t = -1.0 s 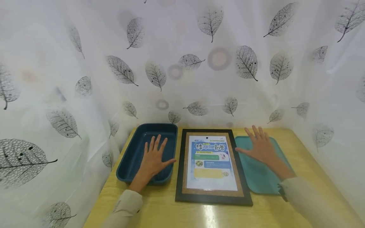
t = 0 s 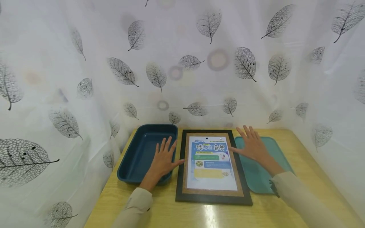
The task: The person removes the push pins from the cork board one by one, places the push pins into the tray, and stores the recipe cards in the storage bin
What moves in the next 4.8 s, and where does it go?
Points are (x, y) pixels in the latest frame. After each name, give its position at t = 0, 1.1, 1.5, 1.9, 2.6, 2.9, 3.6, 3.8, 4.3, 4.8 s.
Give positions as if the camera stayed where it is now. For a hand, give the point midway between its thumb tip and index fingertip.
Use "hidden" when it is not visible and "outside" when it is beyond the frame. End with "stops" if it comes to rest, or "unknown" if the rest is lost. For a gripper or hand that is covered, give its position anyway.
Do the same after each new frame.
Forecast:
left hand: (180, 150) (189, 155) (192, 156) (194, 157) (197, 156) (197, 158) (196, 161) stops
right hand: (234, 138) (229, 140) (227, 140) (224, 141) (221, 140) (220, 141) (218, 142) (218, 143) (217, 144) (213, 143)

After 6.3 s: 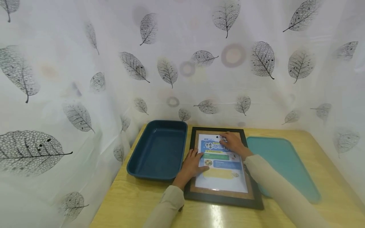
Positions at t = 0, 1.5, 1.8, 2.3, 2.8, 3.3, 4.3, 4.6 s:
black push pin: (217, 136) (217, 136) (216, 136) (216, 136) (217, 136) (218, 138) (233, 136) (237, 136)
right hand: (220, 138) (217, 138) (217, 138) (217, 138) (217, 138) (218, 140) (233, 138) (237, 138)

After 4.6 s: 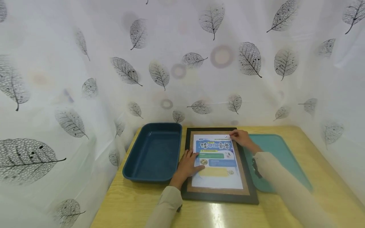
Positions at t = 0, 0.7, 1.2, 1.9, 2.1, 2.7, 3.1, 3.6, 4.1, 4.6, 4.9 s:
black push pin: (230, 134) (241, 135) (242, 137) (242, 138) (243, 138) hidden hidden hidden hidden hidden hidden
right hand: (230, 136) (242, 136) (243, 139) (243, 139) (244, 139) (241, 137) (236, 137) (232, 137) (230, 137) (228, 136) (227, 136)

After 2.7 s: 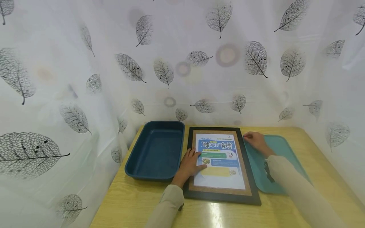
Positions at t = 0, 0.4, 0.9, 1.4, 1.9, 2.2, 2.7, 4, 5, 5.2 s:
right hand: (244, 137) (239, 137) (235, 137) (233, 137) (231, 136) stops

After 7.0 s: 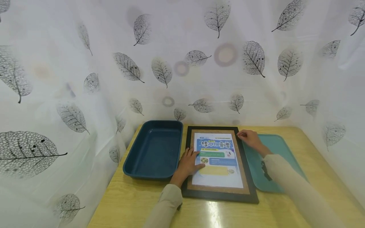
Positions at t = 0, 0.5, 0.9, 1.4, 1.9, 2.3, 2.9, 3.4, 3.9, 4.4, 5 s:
small silver push pin: (237, 134) (241, 135) (244, 137) (244, 138) (243, 139) hidden hidden hidden hidden hidden hidden
right hand: (238, 136) (242, 136) (245, 139) (245, 141) (245, 140) (244, 142) (241, 143) (235, 145) (234, 146) (232, 149) (232, 151)

